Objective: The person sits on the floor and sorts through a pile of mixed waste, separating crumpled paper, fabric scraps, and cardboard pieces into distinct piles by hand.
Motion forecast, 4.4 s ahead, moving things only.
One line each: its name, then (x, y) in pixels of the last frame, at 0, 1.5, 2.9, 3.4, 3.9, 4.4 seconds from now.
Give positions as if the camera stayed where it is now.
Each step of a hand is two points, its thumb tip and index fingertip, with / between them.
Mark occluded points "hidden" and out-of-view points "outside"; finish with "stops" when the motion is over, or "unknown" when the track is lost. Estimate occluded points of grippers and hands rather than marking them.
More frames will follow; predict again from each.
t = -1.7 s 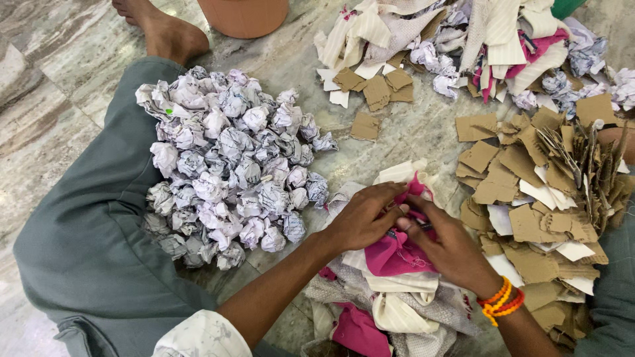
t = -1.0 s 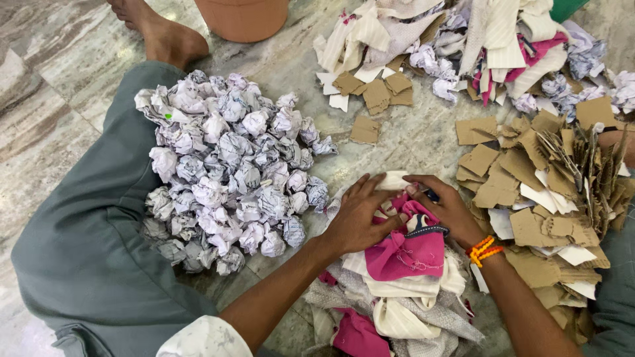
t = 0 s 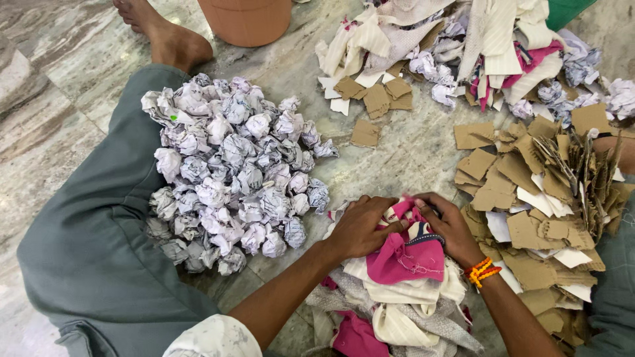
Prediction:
pink fabric scrap: (407, 250) (407, 233) stops
small stack of brown cardboard pieces: (365, 134) hidden (378, 135) stops
brown cardboard scraps: (398, 93) (398, 93) (398, 93) (398, 93) (393, 90) (409, 115)
left hand: (408, 227)/(397, 202) (362, 151)/(372, 137) (364, 130)/(364, 135) (374, 135)/(366, 138) stops
right hand: (419, 205)/(411, 200) (393, 125)/(395, 123) (387, 133)/(394, 129) (399, 112)/(404, 115) (391, 96)/(412, 82) (409, 122)/(424, 119)

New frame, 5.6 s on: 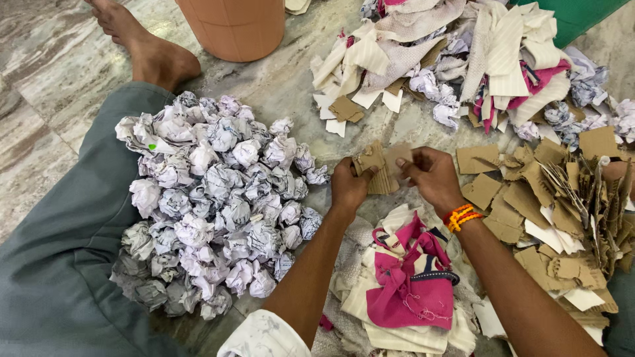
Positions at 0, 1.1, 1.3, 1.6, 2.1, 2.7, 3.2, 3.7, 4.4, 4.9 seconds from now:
small stack of brown cardboard pieces: (375, 169) (380, 171) (383, 174) (394, 175) (556, 166) outside hidden hidden hidden hidden
left hand: (375, 169)/(367, 166) (377, 170)/(370, 167) (377, 168)/(372, 167) (374, 161)/(375, 171) (373, 162)/(376, 171) (376, 163)/(378, 168) (380, 164)/(381, 167) (382, 163)/(383, 168) (380, 165)/(382, 167) (387, 168)/(387, 165)
right hand: (399, 162)/(405, 167) (388, 172)/(389, 167) (387, 174)/(386, 167) (398, 174)/(398, 173) (562, 173)/(565, 163) outside (618, 196)/(624, 192) (633, 196)/(633, 192) (603, 156)/(615, 152) (418, 171)/(422, 155)

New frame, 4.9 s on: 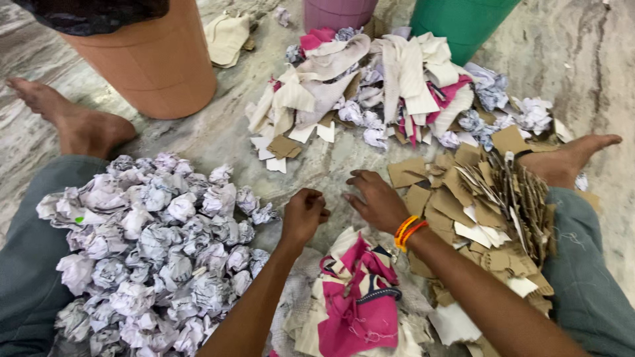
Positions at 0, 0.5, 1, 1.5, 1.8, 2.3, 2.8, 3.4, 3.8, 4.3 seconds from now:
white and brown cardboard pieces: (277, 150) (298, 155) (321, 161) (346, 167) (360, 178) (359, 186) (363, 194) (456, 175) (556, 181) (536, 195)
left hand: (322, 199)/(323, 196) (298, 160)/(282, 133) (271, 158)/(269, 146) (337, 174)/(339, 172) (338, 178)/(339, 172) (337, 174)/(340, 182) (363, 179)/(349, 199) (335, 211)/(322, 184) (332, 215)/(320, 187) (332, 215)/(319, 185)
right hand: (348, 197)/(350, 182) (339, 193)/(348, 195) (339, 194)/(347, 196) (348, 176)/(349, 176) (365, 186)/(367, 181) (369, 194)/(370, 184) (364, 204)/(362, 199) (456, 186)/(460, 178) (557, 192)/(571, 187) (534, 209)/(549, 198)

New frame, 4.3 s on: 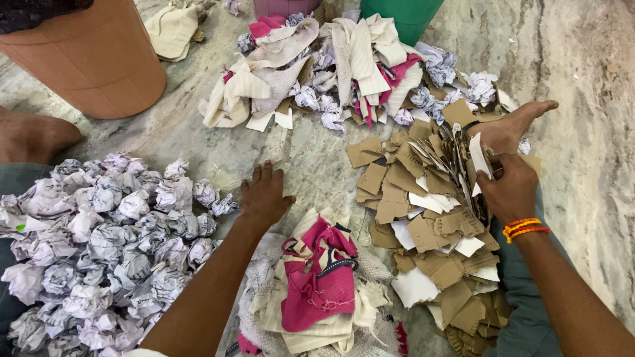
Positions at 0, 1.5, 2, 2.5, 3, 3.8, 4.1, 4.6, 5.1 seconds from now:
white and brown cardboard pieces: (480, 161) (460, 162) (458, 152) (457, 142) stops
cream striped fabric scrap: (234, 93) (234, 93) (234, 93) (234, 93) (234, 93) (290, 153) (304, 185) (347, 180) (337, 265)
left hand: (293, 201)/(279, 172) (293, 198)/(279, 169) (295, 198)/(281, 169) (293, 197)/(279, 172) (263, 144)/(249, 116) (324, 181)/(320, 182) (299, 158)/(296, 158) (287, 170)/(284, 170) (317, 208)/(317, 210)
right hand: (479, 174)/(491, 161) (468, 179)/(478, 175) (460, 167)/(475, 171) (327, 186)/(330, 183) (301, 178)/(321, 188) (314, 194)/(316, 166) (308, 193)/(316, 185) (348, 167)/(347, 149) (335, 282)/(329, 239)

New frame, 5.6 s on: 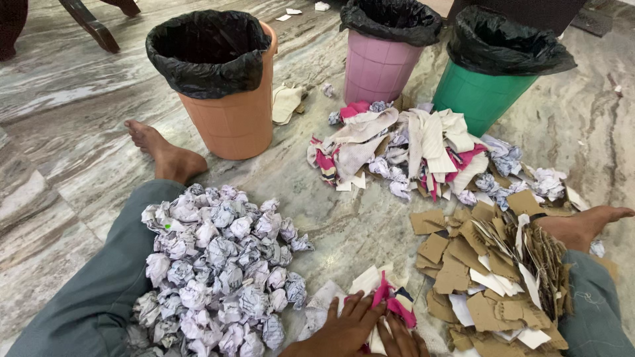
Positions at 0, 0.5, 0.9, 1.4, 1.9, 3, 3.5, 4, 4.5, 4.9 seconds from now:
cream striped fabric scrap: (377, 339) (383, 339) (389, 351) (389, 341) stops
pink and white fabric scrap: (322, 159) (322, 159) (322, 159) (322, 159) (322, 159) (314, 166) (373, 215) (387, 230) (390, 239) (444, 291)
left hand: (367, 352)/(378, 304) outside/(380, 303) outside/(377, 302) (384, 307)/(373, 264) (357, 223)/(342, 203) (348, 188)/(343, 185) (355, 206)/(354, 197) (366, 223)/(367, 222) (383, 228)/(387, 238) (395, 265)/(384, 259)
right hand: (367, 336)/(372, 295) (382, 339)/(394, 302) (402, 326)/(414, 289) (413, 301)/(418, 271) (362, 244)/(366, 221) (356, 245)/(369, 221) (380, 236)/(376, 236) (410, 218)/(401, 212) (383, 246)/(383, 223) (444, 290)/(448, 273)

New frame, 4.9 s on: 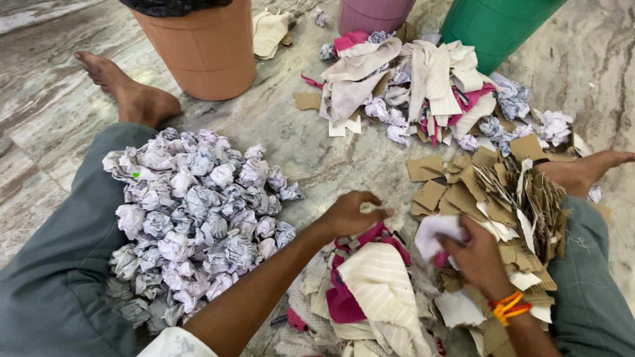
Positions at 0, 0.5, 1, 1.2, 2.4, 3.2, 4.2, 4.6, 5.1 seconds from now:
pink and white fabric scrap: (438, 238) (414, 262) (429, 263) stops
crumpled white paper ball: (398, 134) (398, 134) (398, 134) (398, 134) (387, 127) (380, 180) (358, 185) (345, 168) (322, 166)
small crumpled white paper ball: (396, 118) (396, 118) (396, 118) (396, 118) (388, 113) (387, 173) (422, 183) (465, 148) hidden
left hand: (391, 213)/(378, 207) (407, 262)/(403, 237) (410, 270)/(401, 250) (413, 240)/(407, 220) (379, 162)/(380, 153) (374, 196)/(370, 166) (366, 195)/(342, 185) (355, 177)/(344, 170) (342, 167)/(341, 170)
right hand: (439, 237)/(444, 221) (411, 272)/(410, 261) (428, 239)/(423, 227) (418, 190)/(417, 178) (384, 141)/(391, 111) (379, 177)/(382, 163) (407, 181)/(415, 174) (440, 142)/(436, 140) (473, 131)/(469, 169)

